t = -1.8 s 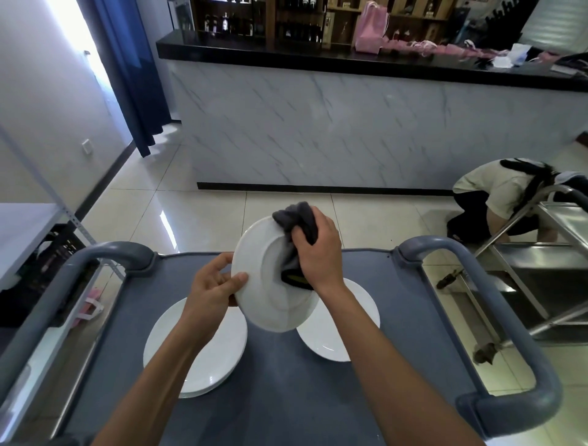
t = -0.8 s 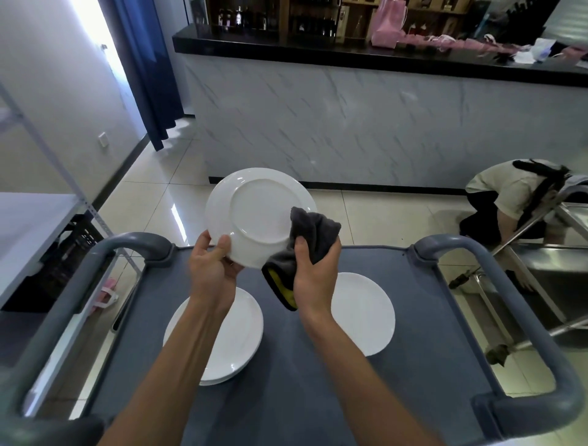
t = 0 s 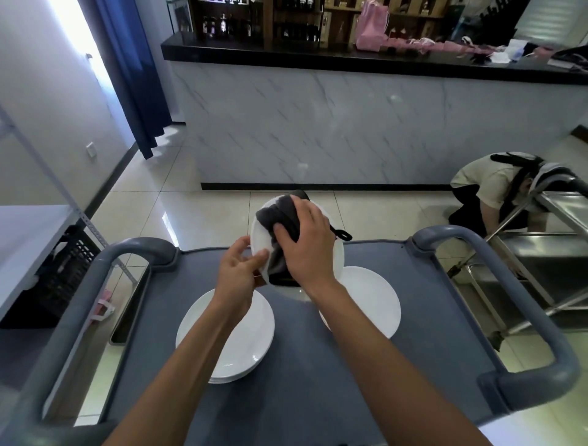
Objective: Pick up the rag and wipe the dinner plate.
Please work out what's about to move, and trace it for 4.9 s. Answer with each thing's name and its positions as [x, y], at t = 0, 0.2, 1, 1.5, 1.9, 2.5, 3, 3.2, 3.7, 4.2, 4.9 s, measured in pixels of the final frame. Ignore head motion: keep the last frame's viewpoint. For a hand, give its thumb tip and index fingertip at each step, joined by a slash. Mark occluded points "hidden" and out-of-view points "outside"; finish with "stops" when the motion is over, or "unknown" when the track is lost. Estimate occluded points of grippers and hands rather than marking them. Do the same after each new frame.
dark gray and yellow rag: [283, 235] [289, 227] [315, 240] [296, 274] [344, 275] [415, 277] [431, 280] [424, 286] [406, 308] [404, 314] [387, 310]
white dinner plate: [297, 247] [300, 257] [260, 227] [260, 219] [295, 233] [362, 258] [360, 288] [362, 295] [355, 304] stops
left hand: [266, 251]/[266, 241] [270, 257]/[271, 247] [227, 249]/[225, 235] [236, 238]/[232, 227] [278, 237]/[279, 225] [348, 268]/[353, 263] [357, 312]/[372, 305] [362, 321]/[372, 319] [358, 341]/[368, 335] [357, 344]/[365, 336] [355, 335]/[350, 327]
right hand: [278, 224]/[293, 199] [286, 212]/[301, 190] [313, 220]/[316, 222] [295, 255]/[310, 246] [342, 261]/[356, 244] [409, 266]/[426, 252] [429, 267]/[443, 248] [420, 277]/[430, 259] [400, 301]/[408, 281] [399, 307]/[406, 285] [381, 305]/[387, 284]

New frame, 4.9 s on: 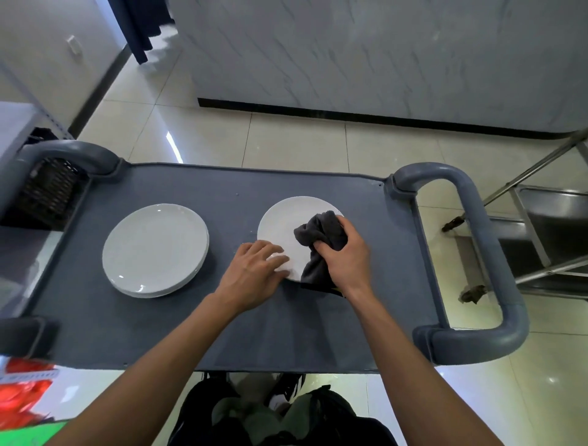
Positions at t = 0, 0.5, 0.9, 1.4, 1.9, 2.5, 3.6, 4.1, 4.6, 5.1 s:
dark gray and yellow rag: [321, 248] [237, 238] [177, 242] [158, 247] [162, 250] [157, 258] [200, 187] [259, 142] [328, 135] [323, 169]
white dinner plate: [155, 248] [155, 248] [155, 248] [159, 248] [159, 248] [153, 251] [199, 191] [280, 171] [299, 154] [301, 138]
left hand: [284, 270]/[285, 262] [190, 246]/[192, 232] [130, 249]/[114, 233] [129, 250]/[110, 239] [128, 250]/[112, 241] [111, 256]/[102, 251] [160, 195]/[165, 179] [237, 175]/[243, 154] [259, 172]/[262, 148] [267, 163]/[271, 143]
right hand: [316, 242]/[325, 220] [231, 231]/[237, 206] [174, 238]/[172, 211] [157, 244]/[153, 218] [161, 248]/[160, 221] [153, 259]/[153, 233] [201, 190]/[199, 157] [264, 141]/[263, 105] [330, 132]/[339, 98] [326, 172]/[334, 141]

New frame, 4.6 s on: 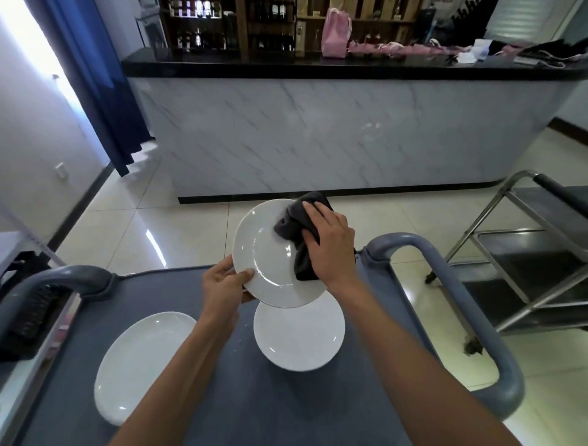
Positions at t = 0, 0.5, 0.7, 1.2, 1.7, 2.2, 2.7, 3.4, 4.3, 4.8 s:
dark gray and yellow rag: [305, 232] [305, 260] [302, 275] [301, 267] [289, 250] [305, 271] [291, 260] [307, 216] [286, 261] [307, 253]
white dinner plate: [284, 253] [284, 240] [285, 241] [295, 243] [309, 264] [301, 266] [313, 270] [296, 240] [278, 205] [277, 216]
left hand: [252, 273]/[253, 253] [258, 265]/[259, 249] [259, 266]/[260, 250] [265, 266]/[269, 254] [275, 278]/[279, 261] [270, 284]/[272, 267] [280, 284]/[283, 268] [265, 262]/[264, 241] [250, 235]/[248, 217] [249, 243]/[247, 227]
right hand: [306, 230]/[308, 203] [309, 262]/[311, 236] [304, 278]/[303, 250] [304, 264]/[298, 240] [293, 246]/[286, 222] [309, 272]/[305, 246] [296, 257]/[289, 232] [311, 215]/[310, 189] [291, 262]/[287, 234] [315, 252]/[309, 229]

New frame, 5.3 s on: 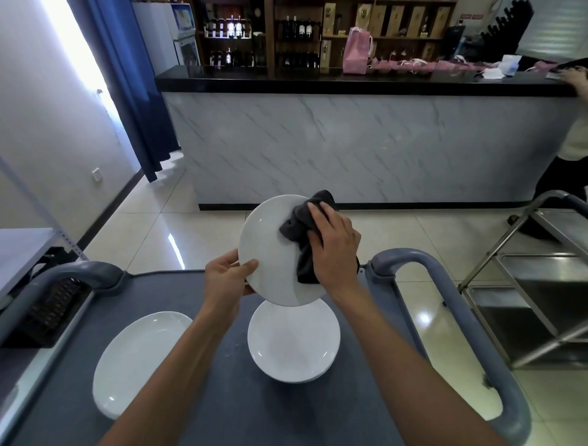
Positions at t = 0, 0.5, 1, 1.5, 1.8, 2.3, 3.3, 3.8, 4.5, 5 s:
dark gray and yellow rag: [307, 234] [284, 222] [301, 242] [278, 270] [286, 246] [300, 229] [308, 252] [312, 257] [312, 264] [303, 278]
white dinner plate: [289, 250] [295, 254] [274, 227] [271, 224] [284, 239] [290, 250] [277, 258] [278, 261] [277, 266] [274, 279]
left hand: [256, 263]/[258, 249] [259, 263]/[260, 245] [245, 250]/[245, 233] [243, 245]/[242, 229] [252, 255]/[253, 239] [257, 264]/[258, 246] [242, 268]/[242, 252] [243, 267]/[242, 251] [220, 264]/[245, 271] [237, 277]/[258, 302]
right hand: [313, 231]/[313, 206] [288, 220]/[284, 196] [305, 243]/[305, 217] [283, 269]/[279, 244] [290, 244]/[291, 218] [301, 227]/[303, 202] [312, 244]/[325, 211] [316, 247]/[324, 217] [328, 262]/[322, 234] [324, 274]/[313, 249]

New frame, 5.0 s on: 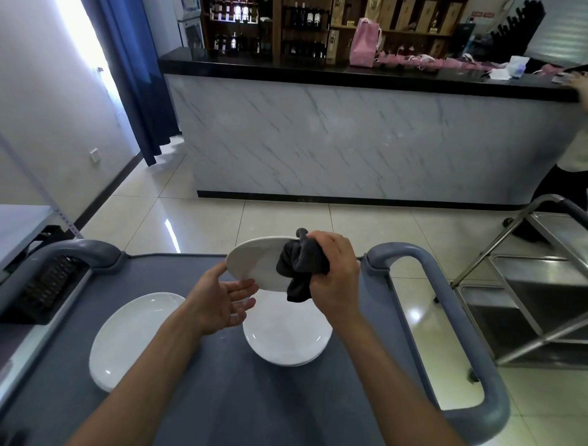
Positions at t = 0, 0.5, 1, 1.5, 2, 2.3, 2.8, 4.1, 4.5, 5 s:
dark gray and yellow rag: [301, 264] [307, 272] [296, 279] [280, 265] [270, 262] [255, 254] [230, 211] [262, 194] [210, 203] [244, 213]
white dinner plate: [273, 263] [269, 259] [253, 251] [276, 267] [276, 265] [265, 259] [242, 224] [201, 162] [212, 172] [212, 182]
left hand: [236, 260]/[255, 286] [238, 268]/[245, 264] [225, 258]/[227, 249] [250, 269]/[255, 258] [252, 266]/[256, 257] [241, 259]/[245, 251] [214, 222]/[220, 210] [163, 173]/[170, 164] [175, 184]/[182, 176] [171, 189]/[179, 180]
right hand: [322, 261]/[313, 236] [322, 267]/[309, 250] [312, 279]/[298, 241] [290, 255]/[293, 235] [281, 257]/[283, 229] [268, 246]/[270, 218] [241, 200]/[240, 175] [270, 172]/[271, 156] [221, 192]/[229, 166] [253, 204]/[259, 181]

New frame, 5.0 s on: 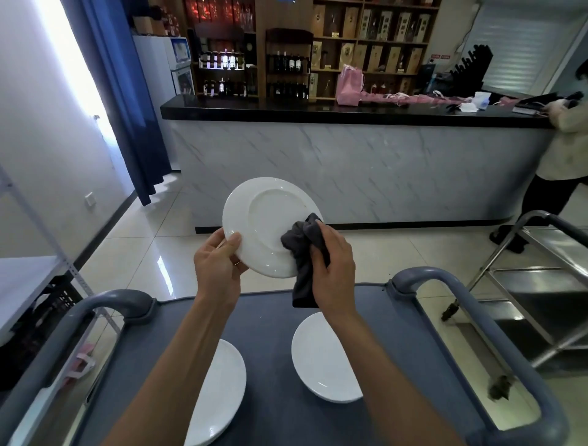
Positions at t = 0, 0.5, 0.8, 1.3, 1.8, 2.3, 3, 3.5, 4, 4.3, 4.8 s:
dark gray and yellow rag: [306, 254] [323, 230] [290, 227] [284, 230] [319, 244] [320, 276] [366, 309] [390, 323] [399, 347] [394, 359] [389, 375]
white dinner plate: [273, 227] [293, 249] [295, 258] [291, 257] [291, 258] [288, 249] [318, 274] [346, 304] [335, 329] [334, 337] [332, 350]
left hand: [238, 237]/[242, 228] [262, 248]/[264, 237] [268, 247]/[274, 236] [265, 245]/[271, 236] [263, 252]/[270, 240] [262, 248]/[265, 236] [296, 273]/[301, 267] [324, 315]/[329, 310] [319, 353]/[334, 348] [326, 373]/[339, 366] [337, 392]/[343, 386]
right hand: [315, 245]/[317, 223] [329, 215]/[331, 197] [297, 213]/[294, 191] [292, 214]/[289, 194] [325, 225]/[324, 212] [326, 257]/[327, 241] [375, 286]/[378, 267] [400, 300]/[402, 282] [410, 322]/[413, 302] [403, 333]/[404, 316] [398, 348]/[399, 332]

